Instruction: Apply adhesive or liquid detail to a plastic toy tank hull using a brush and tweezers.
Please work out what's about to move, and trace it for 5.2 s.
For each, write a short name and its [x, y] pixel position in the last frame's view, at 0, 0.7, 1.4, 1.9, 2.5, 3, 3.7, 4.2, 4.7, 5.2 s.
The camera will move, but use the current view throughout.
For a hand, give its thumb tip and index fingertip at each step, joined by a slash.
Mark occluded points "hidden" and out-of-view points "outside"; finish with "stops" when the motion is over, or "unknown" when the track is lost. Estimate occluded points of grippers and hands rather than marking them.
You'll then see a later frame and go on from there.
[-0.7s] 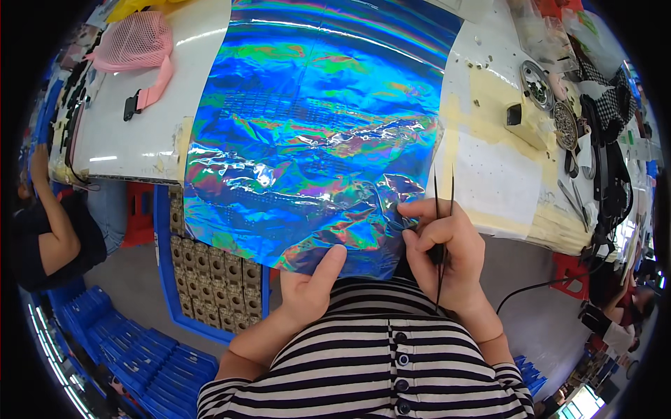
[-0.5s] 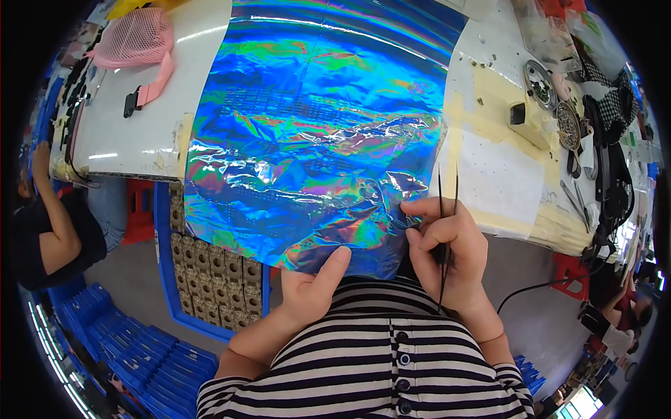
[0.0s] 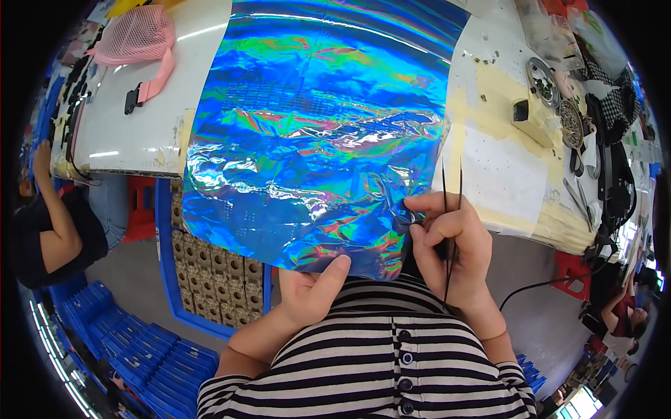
iridescent blue foil sheet: [319, 128] [332, 117] [338, 111] [327, 113] [324, 113] [334, 122] [359, 118] [357, 118] [355, 124] [357, 124]
black pointed tweezers: [451, 236] [457, 232] [459, 244] [459, 243] [462, 241] [481, 237] [506, 226] stops
left hand: [342, 261]/[333, 227] [343, 247]/[338, 221] [305, 228]/[296, 197] [288, 235]/[260, 199] [291, 240]/[252, 202] [308, 257]/[284, 220] [330, 241]/[322, 222] [323, 244]/[309, 214] [295, 249]/[293, 215] [296, 248]/[303, 210]
right hand: [415, 228]/[428, 232] [423, 232]/[440, 235] [429, 237]/[441, 243] [431, 236]/[441, 244] [433, 237]/[443, 243] [454, 231]/[464, 236] [487, 212]/[491, 216] [490, 210]/[492, 215] [487, 211]/[489, 213] [483, 212]/[488, 214]

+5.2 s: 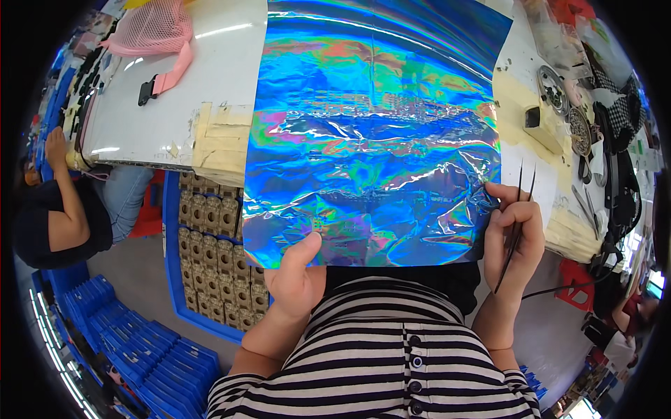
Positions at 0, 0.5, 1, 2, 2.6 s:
iridescent blue foil sheet: [375, 124] [373, 119] [373, 116] [375, 117] [222, 263]
black pointed tweezers: [516, 228] [515, 229] [515, 230] [516, 230] [529, 234]
left hand: [310, 246]/[318, 207] [304, 234]/[300, 203] [307, 237]/[301, 201] [307, 234]/[298, 193] [179, 265]/[184, 252]
right hand: [495, 216]/[500, 217] [492, 217]/[500, 220] [493, 216]/[501, 221] [493, 215]/[501, 221] [494, 223]/[512, 232]

